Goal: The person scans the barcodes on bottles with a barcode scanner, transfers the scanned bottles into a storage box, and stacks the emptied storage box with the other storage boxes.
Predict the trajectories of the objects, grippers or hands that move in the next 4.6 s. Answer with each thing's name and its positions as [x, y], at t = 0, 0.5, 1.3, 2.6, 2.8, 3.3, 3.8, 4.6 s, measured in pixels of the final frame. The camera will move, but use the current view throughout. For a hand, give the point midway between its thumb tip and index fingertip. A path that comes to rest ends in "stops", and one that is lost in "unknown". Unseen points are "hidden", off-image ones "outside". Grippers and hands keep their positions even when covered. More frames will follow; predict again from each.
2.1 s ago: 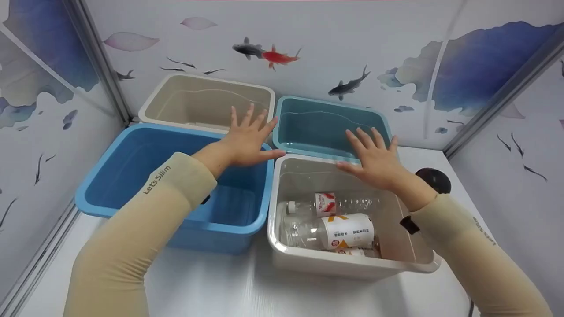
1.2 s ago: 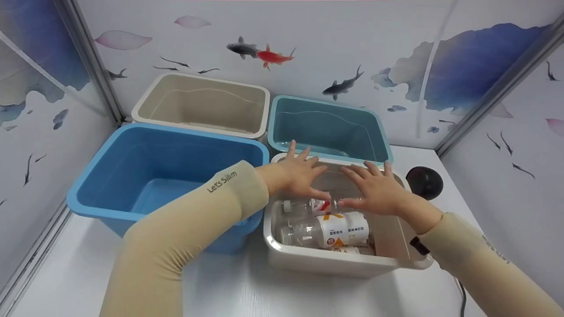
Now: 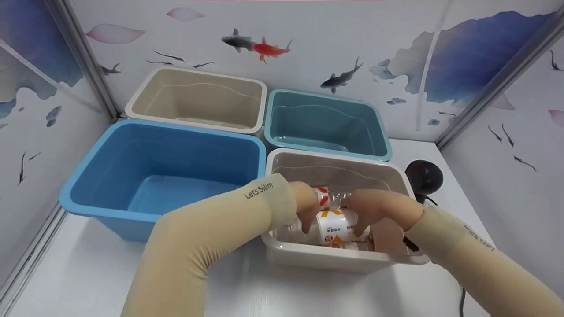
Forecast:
clear bottle with white and orange label: [328, 226] [337, 214] [347, 180] [349, 157] [348, 158] [348, 160] [348, 156] [386, 145]
left hand: [310, 226] [319, 224] [326, 178] [316, 158] [316, 158] [318, 162] [320, 160] [308, 164]
right hand: [351, 225] [360, 212] [372, 172] [378, 154] [377, 159] [377, 161] [375, 161] [410, 159]

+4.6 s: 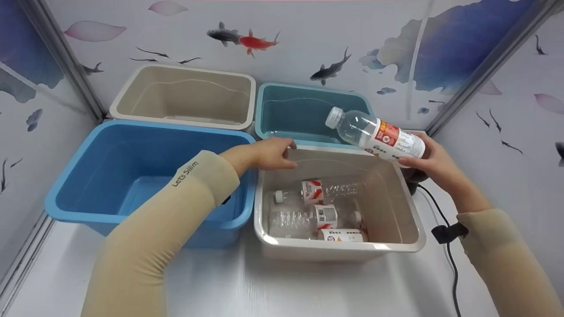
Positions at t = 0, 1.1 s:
clear bottle with white and orange label: [377, 137] [401, 150]
right hand: [401, 149] [410, 161]

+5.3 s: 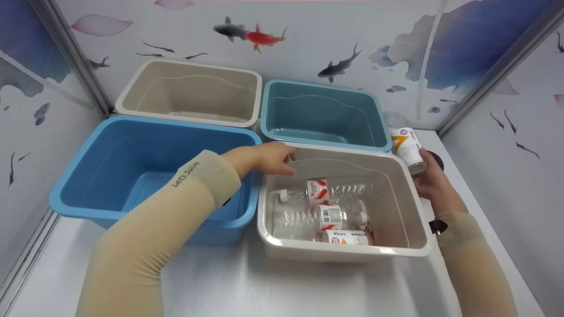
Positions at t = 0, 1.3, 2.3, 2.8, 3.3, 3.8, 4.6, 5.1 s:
clear bottle with white and orange label: [405, 144] [420, 114] [377, 102] [361, 100] [336, 107] [327, 132] [324, 142] [324, 142]
left hand: [299, 168] [287, 174] [302, 153] [303, 133] [297, 151] [295, 153] [291, 161] [285, 166]
right hand: [416, 153] [435, 129] [405, 108] [388, 102] [364, 107] [353, 132] stops

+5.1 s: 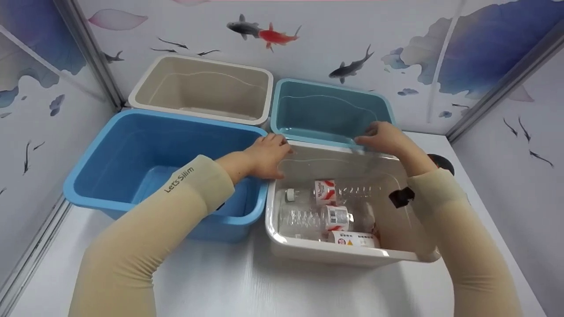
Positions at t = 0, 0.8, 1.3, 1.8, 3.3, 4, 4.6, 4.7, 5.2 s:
clear water bottle with red and white label: [334, 191] [334, 191] [334, 191] [336, 192] [353, 175] [368, 164] [370, 162] [367, 163] [362, 171]
left hand: [294, 165] [294, 166] [294, 166] [294, 167] [295, 165] [294, 165] [307, 163] [309, 161] [313, 159]
right hand: [363, 138] [364, 189] [367, 195] [367, 192] [385, 174] [401, 154] [405, 149] [403, 151] [397, 153]

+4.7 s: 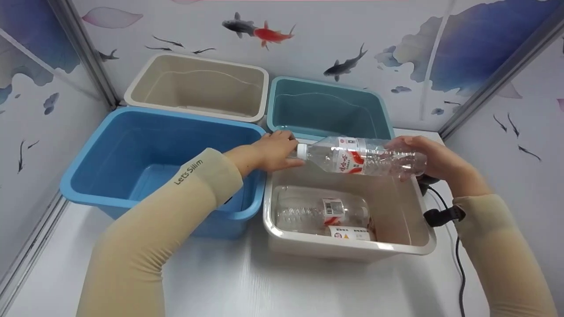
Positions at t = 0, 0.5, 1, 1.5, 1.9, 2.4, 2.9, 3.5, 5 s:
clear water bottle with red and white label: [362, 157] [357, 165] [354, 148] [353, 147] [353, 146] [369, 139] [393, 136] [416, 139] [424, 165]
left hand: [305, 157] [309, 155] [307, 151] [309, 153] [307, 158] [299, 166] [288, 168] stops
right hand: [397, 145] [391, 147] [393, 138] [392, 141] [390, 143] [405, 147] [428, 148] [446, 156] [442, 176]

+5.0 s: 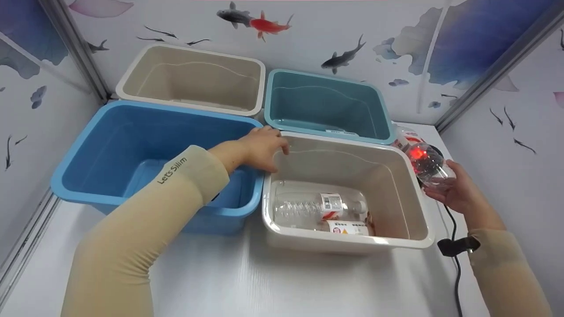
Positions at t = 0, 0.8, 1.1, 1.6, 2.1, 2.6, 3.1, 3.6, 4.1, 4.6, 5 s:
clear water bottle with red and white label: [422, 158] [431, 156] [433, 157] [430, 156] [431, 156] [431, 155] [427, 153] [434, 145] [450, 129] [447, 108] [416, 96]
right hand: [440, 170] [459, 158] [458, 156] [454, 150] [456, 151] [456, 147] [451, 144] [464, 137] [486, 128] [486, 112] [458, 96]

